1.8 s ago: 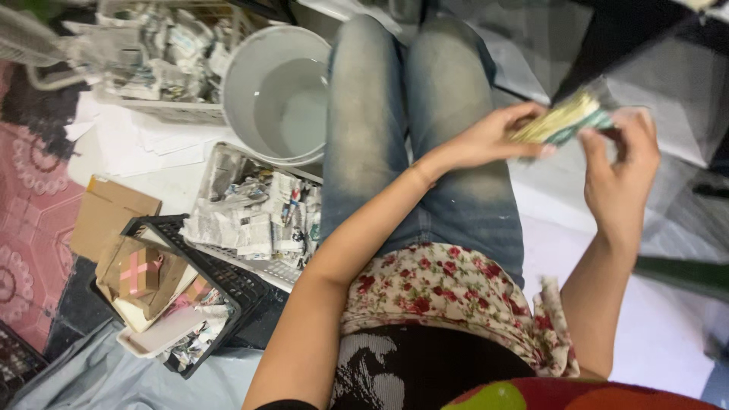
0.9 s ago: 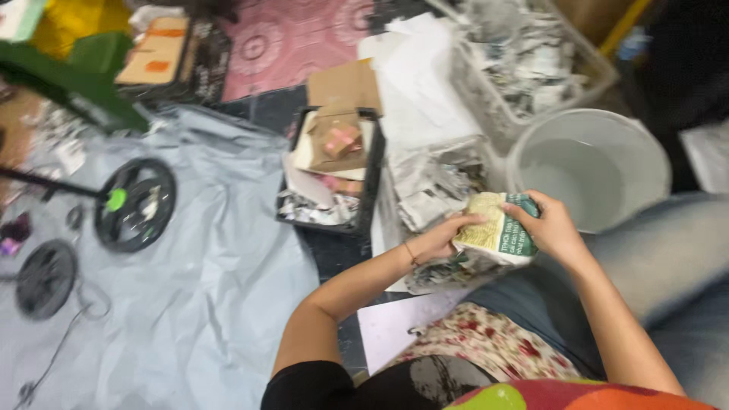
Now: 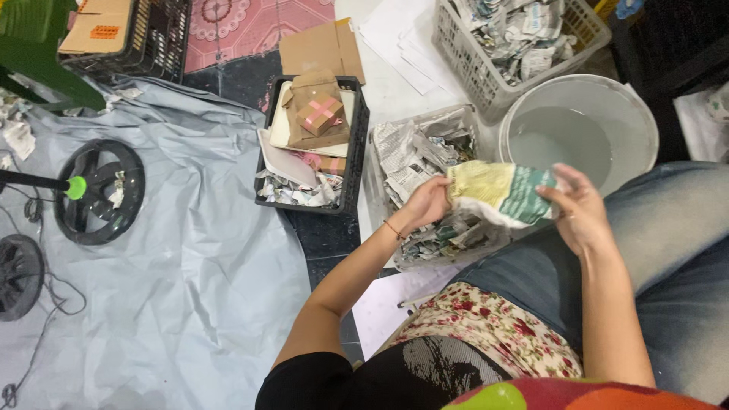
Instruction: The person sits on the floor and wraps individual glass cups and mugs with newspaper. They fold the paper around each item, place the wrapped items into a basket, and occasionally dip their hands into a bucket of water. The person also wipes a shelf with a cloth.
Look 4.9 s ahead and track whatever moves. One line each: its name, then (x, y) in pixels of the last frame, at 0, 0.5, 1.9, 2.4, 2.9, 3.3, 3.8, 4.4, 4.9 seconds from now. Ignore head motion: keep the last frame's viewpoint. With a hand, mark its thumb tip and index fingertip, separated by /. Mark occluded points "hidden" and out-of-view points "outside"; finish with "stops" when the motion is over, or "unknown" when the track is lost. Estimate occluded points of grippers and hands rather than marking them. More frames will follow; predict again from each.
yellow and green newspaper sheet: (501, 191) (531, 207) (533, 231) (659, 203) (565, 210) (513, 188) (429, 185) hidden hidden
clear drinking glass: hidden hidden (473, 218) (455, 192) (498, 227) (461, 208) (410, 210) (440, 179) (445, 202)
left hand: (450, 179)/(466, 177) (512, 195)/(513, 180) (483, 215)/(506, 199) (461, 167)/(465, 177) (541, 240)/(513, 234) (493, 221)/(470, 217) (427, 198)/(422, 200) (446, 201)/(451, 196) (453, 206)/(449, 199)
right hand: (543, 189)/(555, 166) (568, 203)/(585, 179) (586, 221)/(566, 182) (715, 227)/(717, 221) (608, 200)/(615, 214) (534, 156)/(536, 174) (466, 205)/(474, 183) (476, 230)/(478, 216) (467, 214)/(477, 194)

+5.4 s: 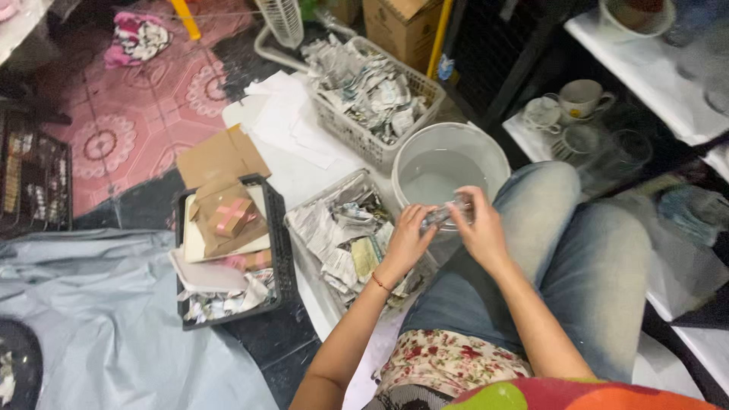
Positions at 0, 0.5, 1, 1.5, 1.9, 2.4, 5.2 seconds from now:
clear drinking glass: (447, 213) (577, 184) outside outside hidden hidden hidden
blue and white newspaper sheet: (690, 214) (690, 214) (690, 214) (690, 214) (690, 214) hidden (703, 310)
left hand: (437, 226)/(433, 210) (564, 206)/(562, 191) (661, 102)/(690, 69) outside outside outside (715, 292)/(684, 272)
right hand: (450, 208)/(459, 193) (570, 189)/(599, 159) outside outside outside outside outside

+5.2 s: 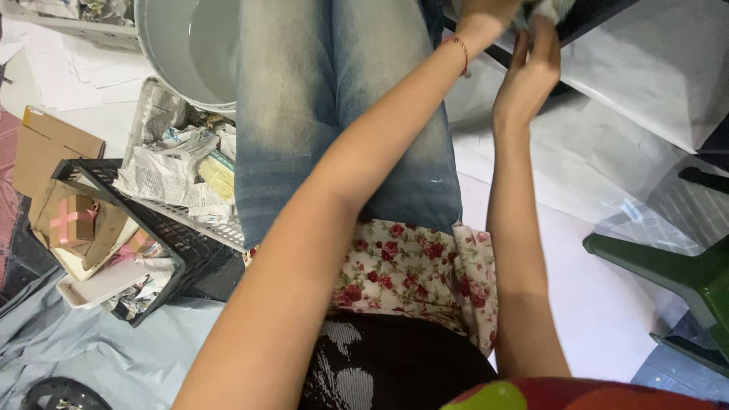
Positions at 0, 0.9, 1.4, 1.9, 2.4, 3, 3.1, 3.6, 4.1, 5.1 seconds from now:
blue and white newspaper sheet: (544, 11) (442, 132) (449, 179) (426, 122) (438, 149) (402, 107) (397, 112) (405, 109) (429, 73) (277, 105)
teal mug: hidden (455, 115) (459, 154) (437, 108) (447, 132) (427, 93) (423, 103) (432, 110) (437, 93) (402, 132)
left hand: outside (429, 145)/(412, 81) (436, 152)/(423, 120) (439, 150)/(442, 100) (384, 85)/(462, 105) (361, 68)/(431, 66) (354, 66)/(428, 74) (352, 76)/(419, 53) (379, 69)/(420, 79) (248, 69)/outside
right hand: (523, 31)/(537, 16) (505, 176)/(531, 133) (497, 144)/(497, 125) (436, 171)/(460, 151) (452, 182)/(475, 146) (397, 208)/(389, 191) (432, 186)/(431, 157) (465, 145)/(463, 154) (410, 199)/(416, 182) (397, 183)/(387, 188)

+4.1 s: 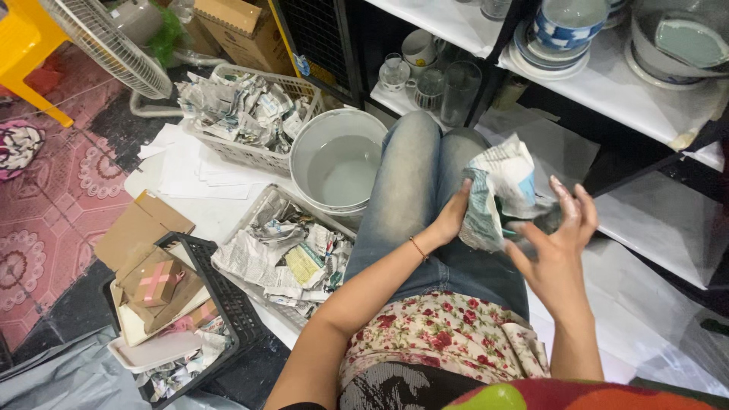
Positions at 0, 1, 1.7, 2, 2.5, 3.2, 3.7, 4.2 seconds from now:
blue and white newspaper sheet: (501, 191) (428, 176) (414, 91) (406, 41) (401, 45) (399, 61) (413, 60) (400, 64)
teal mug: (499, 210) (509, 203) outside outside outside stops
left hand: (466, 184)/(488, 199) (418, 155)/(413, 117) (406, 38)/(385, 7) outside outside (419, 7)/outside (429, 4)/outside (397, 60)/outside
right hand: (503, 249)/(512, 234) (500, 232)/(502, 225) (417, 16)/(428, 11) outside outside outside outside (405, 60)/(439, 13)

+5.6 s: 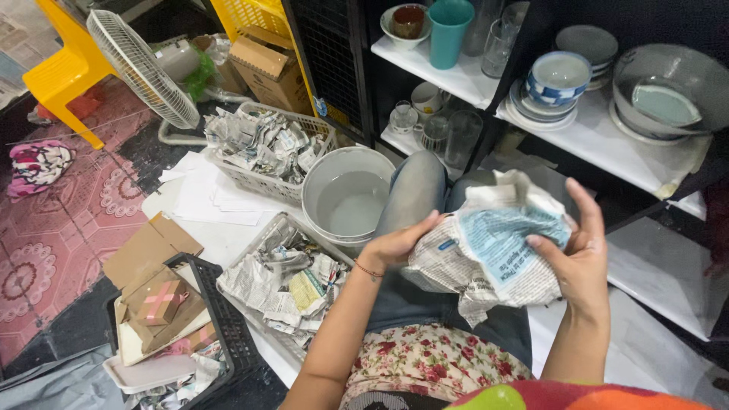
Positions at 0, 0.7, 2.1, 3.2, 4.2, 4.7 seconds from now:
blue and white newspaper sheet: (496, 245) (451, 225) (499, 246) (480, 233) (459, 234) (460, 253)
left hand: (436, 215)/(462, 227) (425, 228)/(436, 208) (479, 246)/(492, 190) (441, 239)/(455, 241) (430, 251)/(443, 249) (432, 243)/(456, 245)
right hand: (528, 240)/(572, 182) (570, 196)/(552, 184) (573, 204)/(583, 211) (430, 304)/(437, 290) (434, 302)/(429, 268) (458, 267)/(452, 258)

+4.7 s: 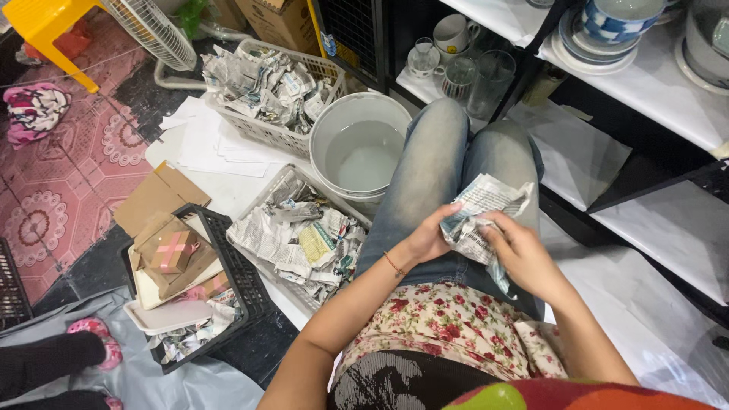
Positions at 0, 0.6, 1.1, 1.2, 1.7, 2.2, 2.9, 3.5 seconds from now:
blue and white newspaper sheet: (486, 216) (483, 208) (416, 181) (391, 180) (281, 190) (288, 211) (301, 224) (287, 228)
left hand: (456, 205)/(481, 208) (461, 212)/(473, 203) (384, 181)/(395, 169) (364, 185)/(369, 173) (262, 186)/(261, 187) (266, 214)/(273, 212) (318, 234)/(307, 220) (306, 223)/(301, 211)
right hand: (485, 231)/(477, 221) (507, 233)/(535, 188) (446, 175)/(451, 169) (421, 170)/(424, 168) (292, 169)/(299, 164) (292, 188)/(300, 187) (320, 216)/(316, 202) (320, 218)/(310, 203)

